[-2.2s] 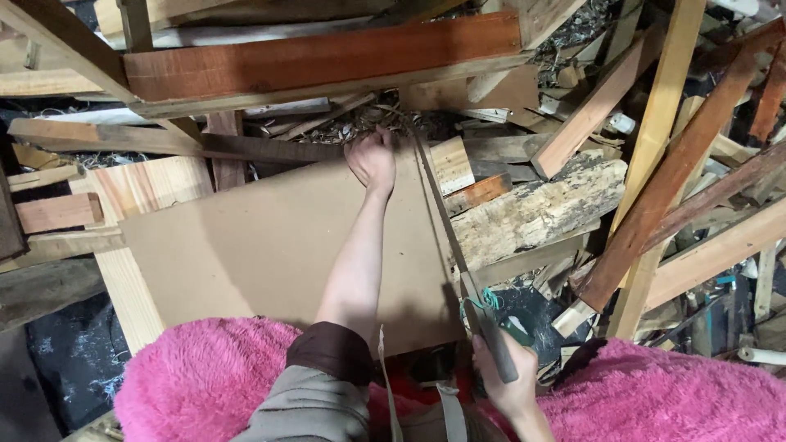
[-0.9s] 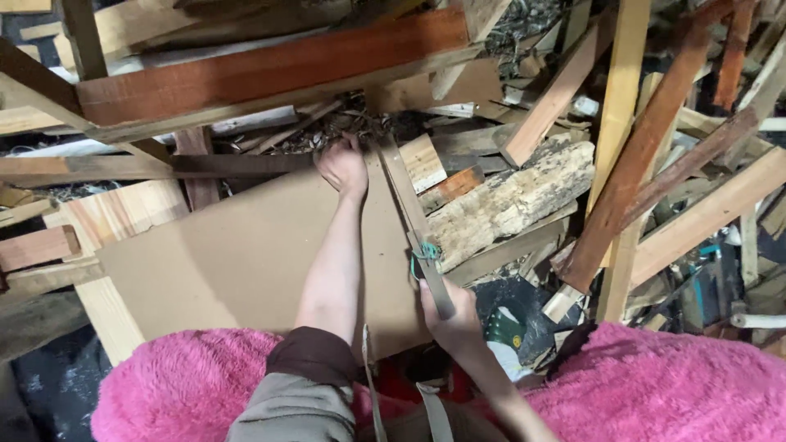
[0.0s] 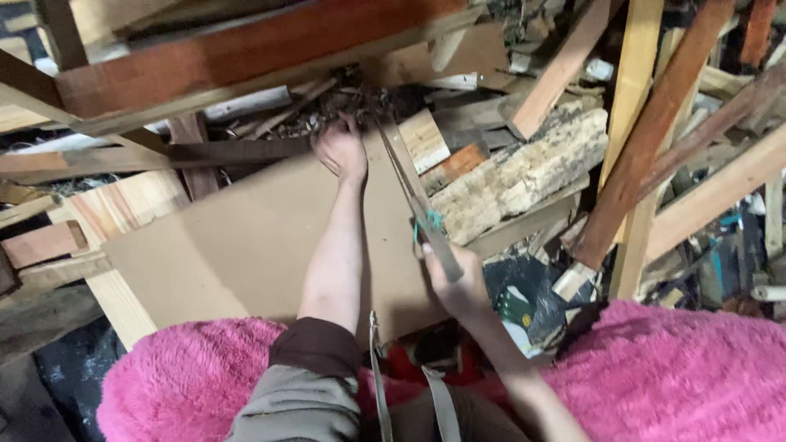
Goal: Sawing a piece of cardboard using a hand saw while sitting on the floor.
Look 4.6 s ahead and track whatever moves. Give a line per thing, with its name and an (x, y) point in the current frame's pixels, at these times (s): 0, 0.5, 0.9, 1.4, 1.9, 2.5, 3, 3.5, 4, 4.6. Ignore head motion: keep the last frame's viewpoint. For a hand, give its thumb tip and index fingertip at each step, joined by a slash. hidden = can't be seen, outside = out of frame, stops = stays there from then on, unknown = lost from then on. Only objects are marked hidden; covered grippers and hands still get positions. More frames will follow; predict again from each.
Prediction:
hand saw with green string on handle: (411, 203) (415, 203) (425, 246) (423, 235) (406, 214) (395, 201) (392, 244) (403, 218) (407, 240) (432, 268)
large brown cardboard sheet: (270, 249) (274, 245) (274, 255) (277, 254) (273, 245) (271, 262) (265, 263) (266, 262) (260, 278) (261, 267)
left hand: (345, 120)/(356, 137) (347, 119)/(356, 138) (345, 122)/(352, 143) (347, 123)/(351, 142) (344, 122)/(349, 140) (329, 122)/(337, 139) (328, 109)/(331, 127) (330, 117)/(331, 131) (332, 127)/(328, 135) (335, 109)/(338, 131)
right hand: (424, 263)/(439, 288) (426, 264)/(431, 280) (436, 292)/(436, 304) (436, 285)/(436, 295) (421, 282)/(419, 288) (419, 278)/(419, 284) (410, 331)/(410, 327) (425, 293)/(425, 301) (429, 309)/(427, 306) (451, 335)/(447, 330)

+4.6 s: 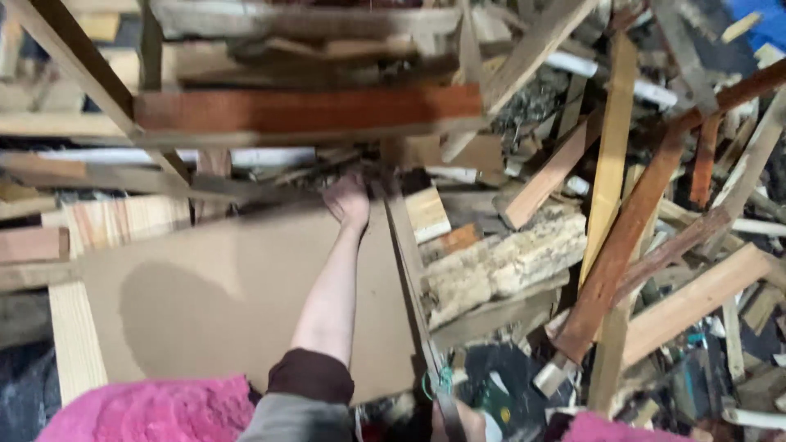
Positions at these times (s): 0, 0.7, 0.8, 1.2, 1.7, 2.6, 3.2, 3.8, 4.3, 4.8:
hand saw with green string on handle: (421, 331) (415, 283) (406, 293) (402, 307) (393, 298) (372, 227) (377, 240) (458, 237) stops
large brown cardboard sheet: (252, 307) (253, 306) (251, 309) (237, 312) (241, 310) (237, 309) (239, 316) (239, 304) (246, 293) (248, 286)
left hand: (354, 175)/(352, 193) (328, 173)/(326, 183) (324, 187)/(318, 184) (326, 180)/(321, 180) (325, 181)/(323, 179) (336, 184)/(328, 185) (337, 184)/(331, 186) (334, 181)/(330, 181) (350, 173)/(343, 181) (341, 166)/(338, 178)
right hand: (434, 401)/(431, 396) (446, 356)/(441, 364) (427, 354)/(429, 373) (426, 387)/(420, 389) (412, 370)/(412, 386) (384, 279)/(388, 294) (381, 292)/(390, 302) (470, 379)/(475, 334) (391, 194)/(397, 202) (387, 180)/(395, 204)

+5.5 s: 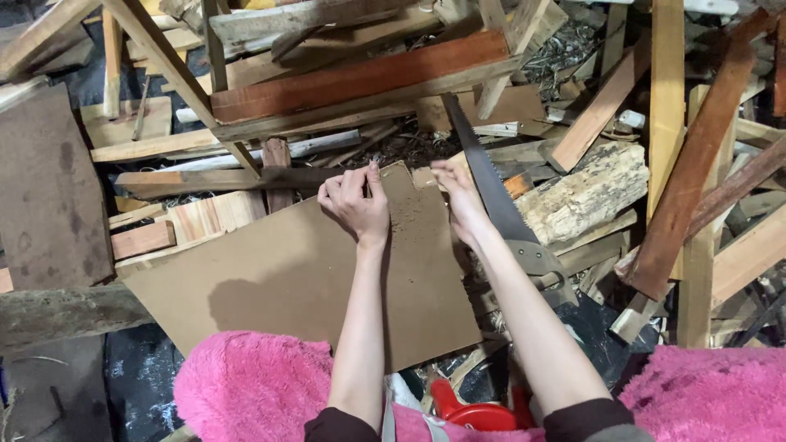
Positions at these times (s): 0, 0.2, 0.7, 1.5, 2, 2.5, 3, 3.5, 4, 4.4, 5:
hand saw with green string on handle: (504, 211) (504, 211) (504, 211) (504, 211) (501, 226) (501, 241) (438, 284) (438, 267) (427, 269) (426, 261) (414, 260)
left hand: (374, 161)/(375, 172) (375, 161)/(375, 172) (377, 160)/(375, 170) (383, 166)/(377, 165) (367, 159)/(348, 153) (383, 200)/(357, 182) (379, 199)/(361, 180) (380, 201)/(350, 184) (382, 201)/(358, 178) stops
right hand: (439, 176)/(432, 161) (445, 200)/(417, 170) (444, 185)/(428, 180) (551, 256)/(553, 233) (517, 310)/(532, 272) (517, 306)/(531, 267) (476, 347)/(485, 305) (489, 335)/(496, 295) (477, 337)/(482, 294) (475, 331)/(481, 292) (447, 319)/(444, 272)

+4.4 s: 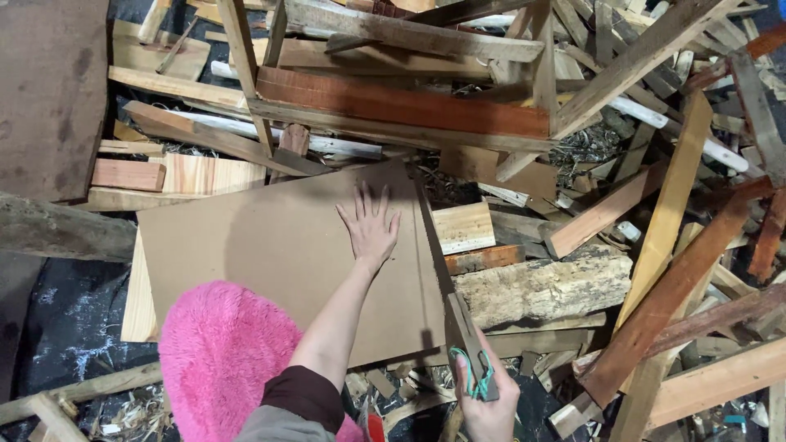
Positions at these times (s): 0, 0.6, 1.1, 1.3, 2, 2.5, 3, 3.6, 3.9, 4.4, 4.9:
hand saw with green string on handle: (447, 286) (428, 281) (442, 292) (438, 269) (438, 276) (442, 308) (440, 307) (441, 323) (426, 258) (434, 278) (437, 288)
right hand: (459, 366)/(474, 331) (430, 347)/(443, 302) (449, 351)/(462, 308) (449, 334)/(455, 292) (449, 344)/(457, 302) (455, 386)/(463, 336) (453, 383)/(465, 335) (458, 409)/(468, 358) (439, 336)/(448, 288) (445, 340)/(453, 302) (442, 355)/(448, 317)

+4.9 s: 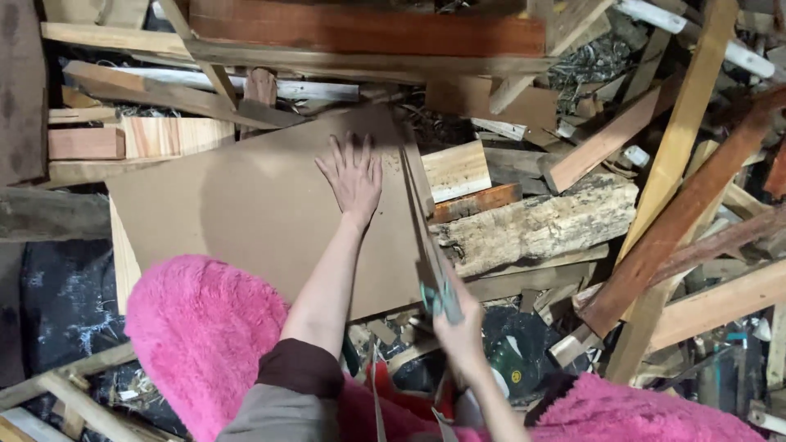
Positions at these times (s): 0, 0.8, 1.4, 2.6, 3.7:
hand saw with green string on handle: (425, 236) (422, 216) (419, 217) (553, 253) (549, 215)
large brown cardboard sheet: (276, 221) (272, 220) (277, 219) (286, 217) (281, 238)
left hand: (379, 157)/(370, 136) (380, 161)/(368, 139) (384, 161)/(372, 138) (381, 161)/(373, 141) (379, 175)/(377, 152)
right hand: (433, 303)/(438, 265) (432, 280)/(442, 240) (418, 280)/(433, 245) (514, 347)/(539, 311) (416, 183)/(415, 146)

